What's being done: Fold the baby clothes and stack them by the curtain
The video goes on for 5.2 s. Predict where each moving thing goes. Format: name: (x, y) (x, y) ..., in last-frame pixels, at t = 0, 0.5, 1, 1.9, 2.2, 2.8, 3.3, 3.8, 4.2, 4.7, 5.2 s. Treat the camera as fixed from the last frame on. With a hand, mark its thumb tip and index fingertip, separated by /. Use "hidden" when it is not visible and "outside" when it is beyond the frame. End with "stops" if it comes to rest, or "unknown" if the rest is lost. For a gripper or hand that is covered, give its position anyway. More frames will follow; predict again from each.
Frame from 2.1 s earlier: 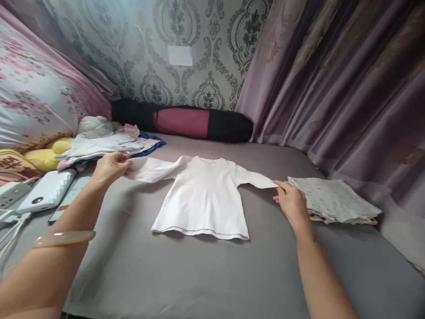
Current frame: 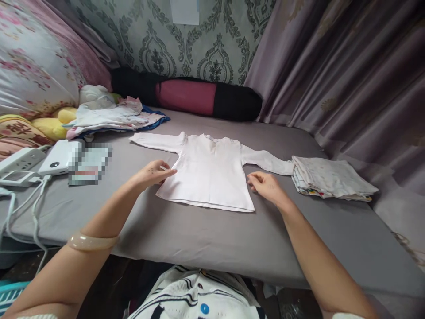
left hand: (178, 173)/(171, 172) (183, 154)/(177, 152) (182, 154)/(176, 149) (214, 173)/(211, 162) (216, 175)/(212, 164) (213, 169)/(208, 162) (212, 169)/(198, 157) (209, 167)/(196, 156) (208, 166)/(195, 155) (202, 163)/(193, 154) (205, 177)/(203, 163)
right hand: (248, 178)/(246, 180) (245, 162)/(248, 161) (245, 163)/(248, 158) (221, 170)/(222, 161) (218, 156)/(221, 149) (229, 139)/(227, 138) (225, 139)/(224, 138) (205, 135)/(202, 136) (206, 136)/(202, 135) (209, 157)/(212, 149) (223, 184)/(223, 169)

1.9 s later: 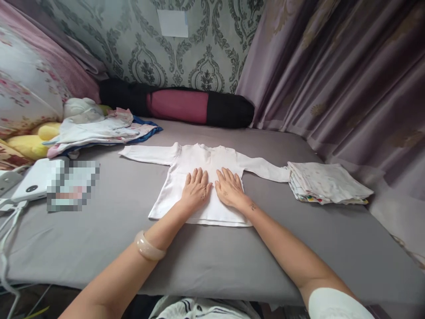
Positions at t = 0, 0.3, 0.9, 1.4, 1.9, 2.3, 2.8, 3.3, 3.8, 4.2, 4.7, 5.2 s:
left hand: (211, 184)/(207, 173) (213, 187)/(208, 174) (208, 181)/(203, 173) (208, 181)/(193, 168) (205, 178)/(191, 167) (203, 177)/(190, 166) (197, 174)/(187, 165) (201, 190)/(199, 174) (204, 216)/(203, 183) (209, 187)/(205, 182) (231, 176)/(231, 170) (231, 177)/(231, 170)
right hand: (217, 181)/(217, 170) (213, 166)/(216, 158) (223, 147)/(221, 146) (220, 148)/(219, 146) (199, 145)/(196, 145) (200, 145)/(196, 144) (204, 168)/(207, 159) (220, 197)/(219, 180) (223, 218)/(221, 190) (224, 217)/(221, 191) (262, 181)/(260, 173) (273, 184)/(280, 180)

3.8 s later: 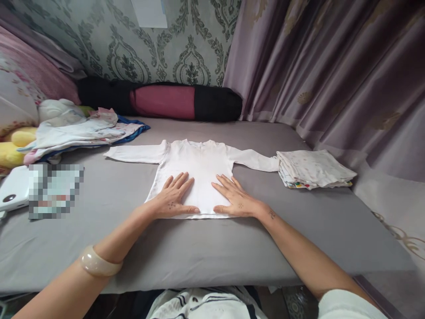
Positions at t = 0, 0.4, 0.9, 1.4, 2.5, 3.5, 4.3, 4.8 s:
left hand: (196, 211)/(194, 179) (199, 181)/(196, 177) (222, 170)/(222, 163) (221, 170)/(222, 164) (222, 169)/(223, 164) (233, 161)/(227, 150) (187, 155)/(188, 160) (190, 152)/(189, 146)
right hand: (214, 210)/(212, 183) (215, 209)/(212, 184) (251, 171)/(250, 164) (262, 174)/(270, 169) (265, 151)/(267, 147) (261, 133)/(258, 132) (208, 146)/(205, 144) (192, 164)/(193, 158)

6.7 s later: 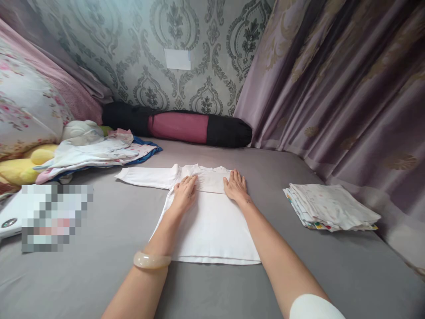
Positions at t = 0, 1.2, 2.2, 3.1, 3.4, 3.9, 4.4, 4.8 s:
left hand: (193, 186)/(199, 177) (197, 186)/(200, 184) (191, 184)/(195, 181) (183, 181)/(186, 174) (183, 180)/(186, 174) (190, 183)/(196, 180) (193, 185)/(198, 184) (194, 186)/(198, 186)

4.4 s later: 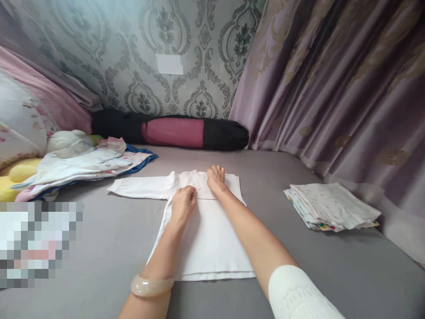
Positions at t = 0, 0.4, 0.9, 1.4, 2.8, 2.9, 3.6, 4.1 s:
left hand: (192, 194)/(198, 193) (193, 195)/(198, 195) (194, 196)/(197, 194) (196, 196)/(198, 192) (186, 189)/(188, 185) (183, 188)/(186, 185) (122, 192)/(119, 190) unknown
right hand: (212, 174)/(207, 174) (215, 177)/(209, 171) (215, 182)/(223, 174) (225, 191)/(226, 181) (225, 190)/(226, 185) (225, 189)/(225, 186) (144, 194)/(142, 194) (140, 192)/(139, 193)

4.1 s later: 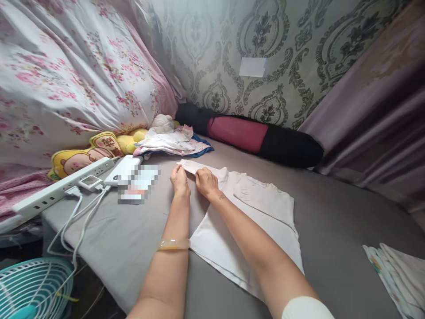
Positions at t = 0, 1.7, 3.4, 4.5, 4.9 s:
right hand: (198, 175)/(195, 176) (245, 177)/(238, 179) (271, 200)/(271, 196) (258, 201)/(258, 191) (258, 201)/(258, 191)

